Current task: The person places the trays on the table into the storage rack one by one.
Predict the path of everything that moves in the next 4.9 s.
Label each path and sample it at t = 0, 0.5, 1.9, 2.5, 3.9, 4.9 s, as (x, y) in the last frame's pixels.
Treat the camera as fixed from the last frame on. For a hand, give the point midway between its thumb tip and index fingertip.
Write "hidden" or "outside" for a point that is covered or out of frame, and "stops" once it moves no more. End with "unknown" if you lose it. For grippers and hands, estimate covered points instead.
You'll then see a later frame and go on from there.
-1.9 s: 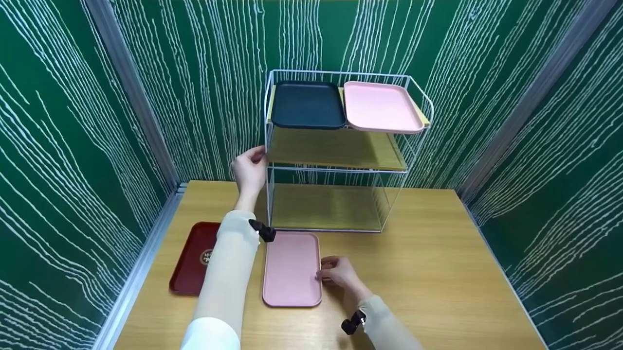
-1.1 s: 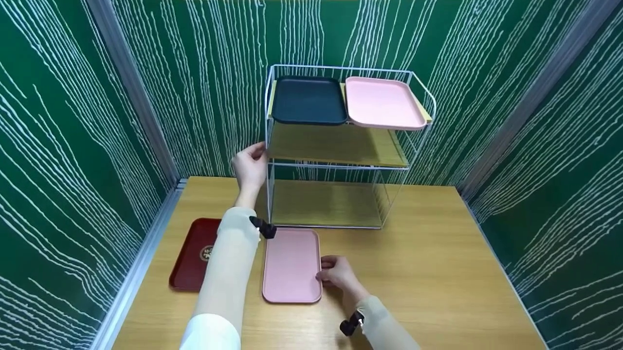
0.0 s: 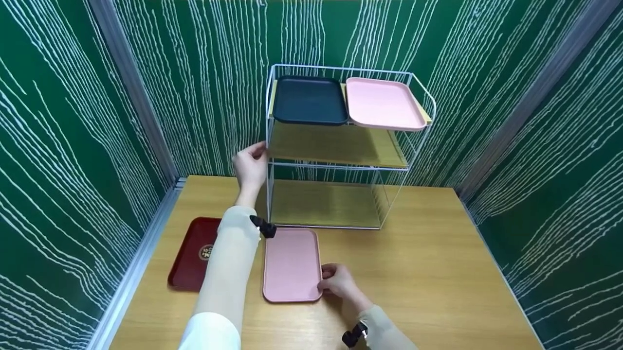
pink rectangular tray: (293, 264) (297, 264) (325, 215) (329, 204) (313, 161) (311, 162)
right hand: (332, 277) (338, 269) (366, 233) (373, 225) (360, 175) (355, 183)

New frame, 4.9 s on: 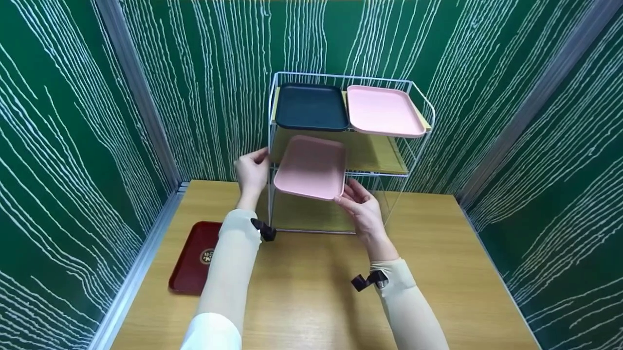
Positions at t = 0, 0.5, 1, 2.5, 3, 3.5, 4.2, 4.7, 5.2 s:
pink rectangular tray: (311, 167) (311, 163) (310, 163) (310, 163) (312, 158) (313, 151) stops
right hand: (356, 188) (356, 186) (338, 197) (323, 193) (326, 185) (326, 175) (330, 173) (343, 183) (405, 176)

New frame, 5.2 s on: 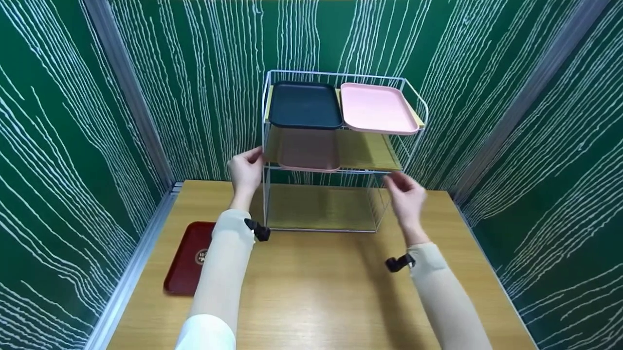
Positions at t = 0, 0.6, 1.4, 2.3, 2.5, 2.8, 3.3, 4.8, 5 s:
dark red tray with gold emblem: (197, 257) (197, 257) (197, 257) (197, 257) (197, 257) (206, 256) stops
left hand: (277, 148) (276, 148) (275, 157) (203, 238) (184, 255) (180, 266) (183, 269) (184, 275) (188, 276)
right hand: (400, 173) (421, 167) (418, 161) stops

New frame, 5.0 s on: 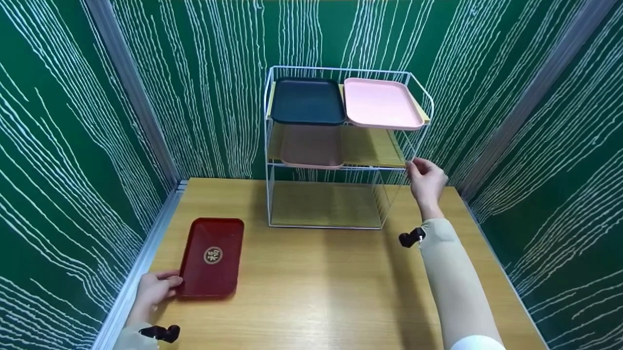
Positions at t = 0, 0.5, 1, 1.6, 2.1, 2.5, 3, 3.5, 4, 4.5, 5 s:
dark red tray with gold emblem: (212, 256) (231, 254) (252, 258) (278, 256) (297, 242) (304, 227) (306, 220) stops
left hand: (194, 273) (212, 269) (231, 270) (258, 265) (280, 254) (291, 240) (295, 234) (294, 233) (291, 233) (299, 245) (298, 245)

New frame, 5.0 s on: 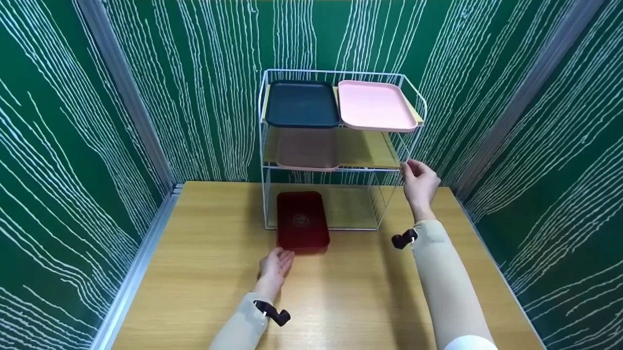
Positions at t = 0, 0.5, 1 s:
left hand: (295, 247) (295, 243) (298, 235)

